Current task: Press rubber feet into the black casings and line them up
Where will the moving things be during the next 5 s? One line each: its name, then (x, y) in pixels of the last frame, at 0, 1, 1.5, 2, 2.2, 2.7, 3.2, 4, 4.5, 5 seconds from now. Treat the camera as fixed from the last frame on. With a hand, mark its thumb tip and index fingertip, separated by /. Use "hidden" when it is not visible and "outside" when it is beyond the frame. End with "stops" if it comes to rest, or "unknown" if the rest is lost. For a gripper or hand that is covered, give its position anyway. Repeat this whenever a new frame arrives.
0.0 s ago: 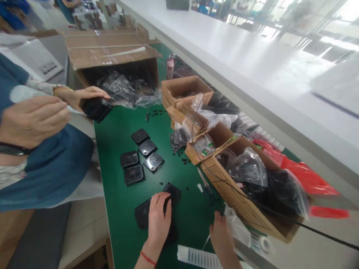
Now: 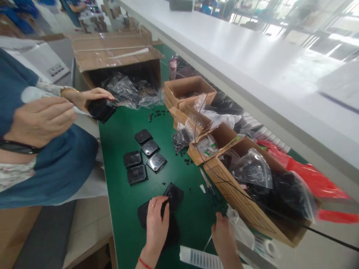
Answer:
black square casing: (146, 213) (145, 219) (142, 222) (142, 222) (142, 222) (139, 219) (136, 226) (148, 217) stops
long screwdriver with dark green handle: (208, 244) (186, 207) (179, 204) (180, 202) (181, 201) (160, 222) (141, 210) (183, 237) (161, 254) (157, 237)
left hand: (167, 205)/(169, 200) (148, 227)/(138, 209) (158, 222)/(152, 202) (161, 205)/(173, 188) (162, 204)/(173, 188) (143, 228)/(134, 208) (140, 233)/(137, 213) (141, 244)/(133, 226) (156, 252)/(155, 231) unknown
right hand: (219, 226)/(215, 219) (181, 197)/(182, 215) (173, 198)/(173, 216) unknown

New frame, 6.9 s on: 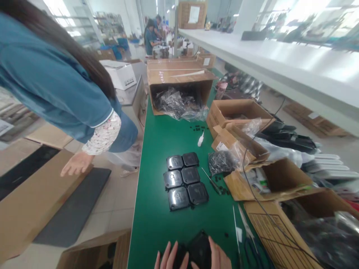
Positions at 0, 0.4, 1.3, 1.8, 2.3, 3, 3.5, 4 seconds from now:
left hand: (182, 264)/(185, 251) (158, 200)/(156, 187) unknown
right hand: (196, 257)/(211, 238) (214, 214)/(212, 204) (191, 127)/(192, 124) (191, 130)/(192, 131) (176, 140)/(175, 140) (162, 206)/(156, 208) (201, 200)/(202, 200) (222, 241)/(220, 246)

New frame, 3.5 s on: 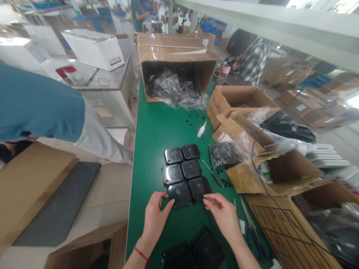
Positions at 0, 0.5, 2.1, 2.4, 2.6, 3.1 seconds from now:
black square casing: (177, 258) (177, 258) hidden outside hidden hidden
black square casing: (208, 248) (208, 248) outside outside outside hidden
black square casing: (179, 194) (179, 194) (179, 194) (179, 194) (179, 194) (174, 218)
black square casing: (199, 188) (199, 188) (199, 188) (199, 188) (198, 188) (192, 214)
black square casing: (173, 174) (173, 174) (173, 174) (173, 174) (173, 174) (168, 192)
black square casing: (191, 169) (191, 169) (191, 169) (191, 169) (191, 169) (188, 187)
left hand: (172, 198)/(167, 199) (173, 256)/(169, 246) unknown
right hand: (207, 198)/(207, 196) (230, 240)/(228, 244) outside (219, 215)/(219, 211) (207, 180)/(210, 174) (196, 192)/(197, 183)

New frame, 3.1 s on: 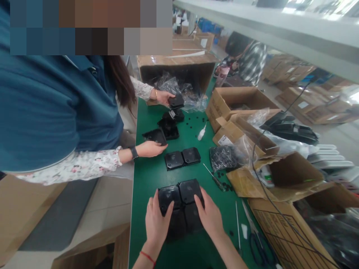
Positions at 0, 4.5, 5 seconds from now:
black square casing: (176, 223) (168, 239) (168, 239)
black square casing: (194, 218) (196, 232) (196, 232)
black square casing: (169, 197) (167, 211) (167, 211)
black square casing: (190, 191) (190, 204) (190, 204)

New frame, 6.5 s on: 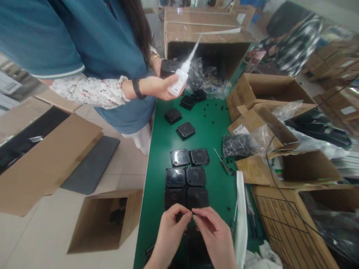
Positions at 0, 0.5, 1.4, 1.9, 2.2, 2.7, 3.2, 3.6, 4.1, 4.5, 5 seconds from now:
small black rubber feet: (192, 213) (186, 214) (191, 216) (192, 205) (191, 206) (192, 206) (193, 207) hidden hidden hidden (173, 203)
left hand: (192, 213)/(190, 221) (185, 214)/(185, 213) (191, 214)/(191, 222) (186, 209)/(188, 188) (187, 205)/(190, 186) (188, 203)/(190, 186) (189, 205)/(190, 187) (188, 203)/(190, 187) (188, 207)/(191, 187) (188, 209)/(190, 187) (170, 186)/(181, 193)
right hand: (194, 217)/(192, 214) (187, 216)/(188, 217) (193, 218)/(192, 222) (194, 203)/(192, 207) (195, 205)/(191, 211) (197, 204)/(191, 208) (197, 208)/(194, 212) (198, 207)/(193, 212) (195, 207)/(195, 210) (195, 202)/(196, 206) (175, 206)/(169, 208)

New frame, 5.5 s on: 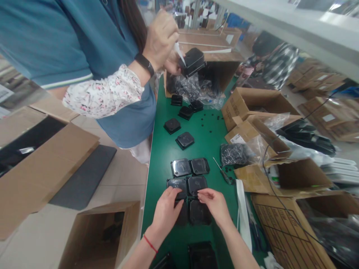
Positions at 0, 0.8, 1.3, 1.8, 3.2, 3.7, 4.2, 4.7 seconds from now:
left hand: (179, 199)/(182, 192) (191, 193)/(190, 176) (186, 191)/(190, 176) (185, 191)/(191, 176) (191, 194)/(191, 176) stops
right hand: (198, 193)/(198, 193) (198, 190)/(194, 194) (192, 195)/(192, 199) (193, 194)/(190, 197) (197, 192)/(193, 193) (197, 191)/(194, 193) stops

